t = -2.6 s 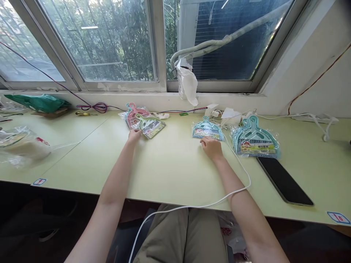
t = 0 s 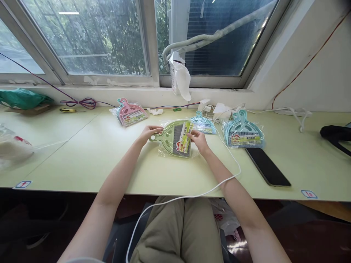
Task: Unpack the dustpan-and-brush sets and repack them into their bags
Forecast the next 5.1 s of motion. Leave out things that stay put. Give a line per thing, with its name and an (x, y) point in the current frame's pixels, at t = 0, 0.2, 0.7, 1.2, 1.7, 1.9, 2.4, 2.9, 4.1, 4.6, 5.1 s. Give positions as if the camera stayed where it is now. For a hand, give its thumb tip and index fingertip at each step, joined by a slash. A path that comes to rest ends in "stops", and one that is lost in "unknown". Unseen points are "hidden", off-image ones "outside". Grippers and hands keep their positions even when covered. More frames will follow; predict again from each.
green dustpan: (173, 138) (175, 136) (183, 129) (187, 127) (180, 127) (170, 124) (180, 130) (177, 129) (158, 148) (159, 148) (159, 138)
green brush with grey bristles: (175, 138) (176, 136) (184, 129) (188, 127) (181, 127) (171, 128) (182, 130) (188, 141) (196, 154) (196, 154) (184, 149)
yellow-green paper label card: (184, 137) (185, 137) (191, 131) (196, 130) (189, 133) (186, 145) (187, 155) stops
clear plastic bag: (173, 140) (174, 137) (174, 139) (133, 114) (138, 130) stops
left hand: (163, 129)/(163, 129) (161, 128)/(161, 128) (166, 137)/(165, 139) (128, 122)/(119, 121) (171, 128)/(165, 122) (157, 124)/(156, 119) (175, 140)/(177, 129) (164, 127)/(166, 120) (159, 136)/(159, 136) (159, 138)/(159, 137) (159, 126)/(158, 126)
right hand: (186, 134)/(186, 133) (186, 132)/(187, 132) (195, 128)/(196, 128) (199, 127)/(199, 127) (192, 131)/(192, 129) (185, 141)/(183, 138) (180, 137)/(180, 130) (186, 135)/(188, 135) (197, 141)/(198, 142) (198, 145)/(197, 144) (186, 138)/(186, 136)

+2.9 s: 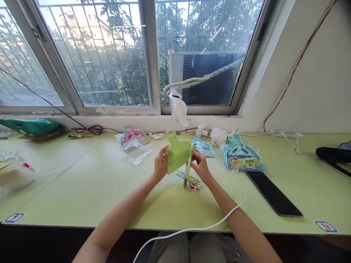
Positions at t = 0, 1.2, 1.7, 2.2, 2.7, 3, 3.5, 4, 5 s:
green dustpan: (178, 154) (160, 173) (160, 174) (162, 163) (180, 168) (182, 171) (183, 170) (166, 148) (181, 158)
green brush with grey bristles: (188, 166) (199, 180) (199, 180) (186, 175) (181, 170) (182, 173) (183, 171) (167, 150) (182, 159)
yellow-green paper label card: (190, 181) (190, 181) (190, 181) (190, 181) (190, 181) (190, 181) (190, 181) (194, 179) (186, 168)
left hand: (166, 152)/(167, 145) (161, 160)/(161, 160) (161, 162)/(160, 161) (161, 151)/(160, 151) (181, 161)/(180, 162) (182, 162)/(177, 166) (180, 167)/(180, 166) (163, 152)/(162, 146) (180, 169)/(180, 157)
right hand: (187, 159)/(189, 159) (198, 165)/(199, 166) (199, 169)/(199, 168) (187, 162)/(187, 160) (185, 159)/(185, 155) (183, 160)/(182, 158) (187, 155)/(185, 156) (187, 175)/(183, 167) (189, 157)/(192, 159)

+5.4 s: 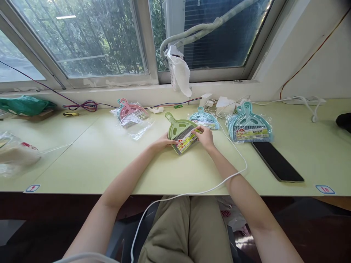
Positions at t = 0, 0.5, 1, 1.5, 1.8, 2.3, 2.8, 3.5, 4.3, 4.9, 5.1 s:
green dustpan: (181, 132) (182, 132) (180, 129) (179, 127) (180, 126) (181, 127) (177, 130) (179, 131) (186, 127) (180, 125) (182, 123)
green brush with grey bristles: (182, 132) (183, 132) (181, 129) (180, 127) (180, 126) (182, 127) (179, 130) (181, 131) (186, 127) (181, 125) (183, 123)
yellow-green paper label card: (187, 140) (186, 139) (185, 136) (185, 133) (185, 131) (186, 130) (184, 133) (185, 133) (190, 129) (185, 130) (187, 128)
clear plastic bag: (139, 131) (139, 131) (139, 131) (139, 131) (139, 131) (140, 129) (137, 129) (151, 116) (154, 111) (162, 105) (167, 101)
left hand: (179, 143)/(181, 133) (179, 142)/(180, 133) (177, 140)/(176, 129) (177, 138)/(175, 128) (175, 133)/(175, 129) (147, 133)/(152, 129) (148, 130)/(143, 129) (151, 124)/(152, 124) (155, 125)/(157, 126) (166, 127)/(161, 120) (151, 117)/(143, 113)
right hand: (191, 129)/(194, 131) (191, 132)/(194, 132) (194, 126)/(198, 121) (186, 133)/(186, 132) (187, 132)/(188, 130) (188, 131)/(189, 131) (186, 134)/(186, 132) (187, 134)/(187, 132) (191, 131)/(193, 130) (186, 131)/(188, 130) (188, 130)/(190, 129)

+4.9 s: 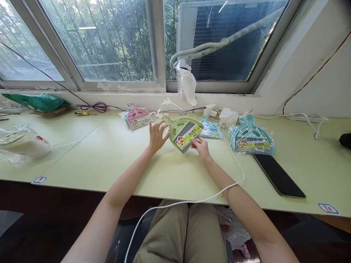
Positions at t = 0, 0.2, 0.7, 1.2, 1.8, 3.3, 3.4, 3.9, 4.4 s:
yellow-green paper label card: (189, 136) (191, 134) (193, 133) (192, 133) (189, 137) (194, 135) stops
clear plastic bag: (170, 112) (175, 109) (181, 111) (179, 115) (179, 114) (183, 119) stops
left hand: (170, 132)/(167, 125) (157, 122)/(150, 118) (179, 136)/(183, 137) (181, 140)/(182, 141) (177, 135)/(175, 128) (185, 143)/(180, 130) (184, 142)/(178, 128) (182, 134)/(180, 130) (184, 142)/(175, 129)

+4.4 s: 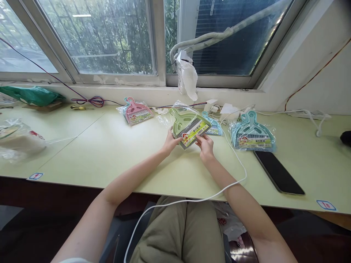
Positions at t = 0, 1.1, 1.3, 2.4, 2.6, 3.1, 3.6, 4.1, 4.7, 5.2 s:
green dustpan: (190, 126) (182, 135) (182, 136) (178, 138) (176, 138) (172, 142) (183, 130) (191, 124) (192, 122) (191, 120)
green brush with grey bristles: (191, 126) (184, 135) (183, 136) (179, 138) (177, 139) (172, 143) (183, 131) (192, 125) (192, 122) (191, 121)
yellow-green paper label card: (195, 132) (192, 139) (190, 138) (184, 140) (182, 141) (179, 145) (187, 135) (195, 134) stops
clear plastic bag: (183, 118) (177, 131) (176, 132) (172, 137) (172, 138) (167, 144) (179, 123) (188, 118) (189, 114) (189, 113)
left hand: (184, 138)/(175, 125) (185, 144)/(189, 144) (184, 140)/(187, 138) (179, 130)/(178, 133) (172, 121)/(172, 119) (174, 126)/(172, 127) (149, 114)/(136, 113) (186, 132)/(184, 131) (188, 135)/(182, 127) (191, 139)/(182, 124)
right hand: (196, 135)/(198, 133) (194, 139)/(193, 133) (194, 138)/(191, 132) (186, 136)/(193, 125) (186, 136)/(190, 125) (181, 140)/(181, 132) (193, 132)/(197, 127) (201, 134)/(206, 130) (200, 131)/(204, 126) (203, 126)/(203, 124)

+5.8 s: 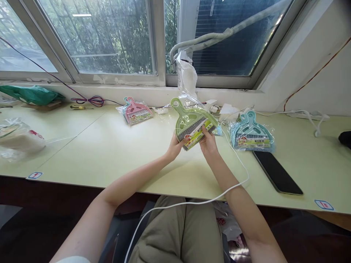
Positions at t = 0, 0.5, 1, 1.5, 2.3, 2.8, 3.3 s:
left hand: (191, 137)/(185, 130) (193, 138)/(193, 133) (186, 133)/(182, 127) (187, 135)/(185, 131) (185, 134)/(182, 127) (187, 134)/(191, 127) (190, 136)/(191, 131)

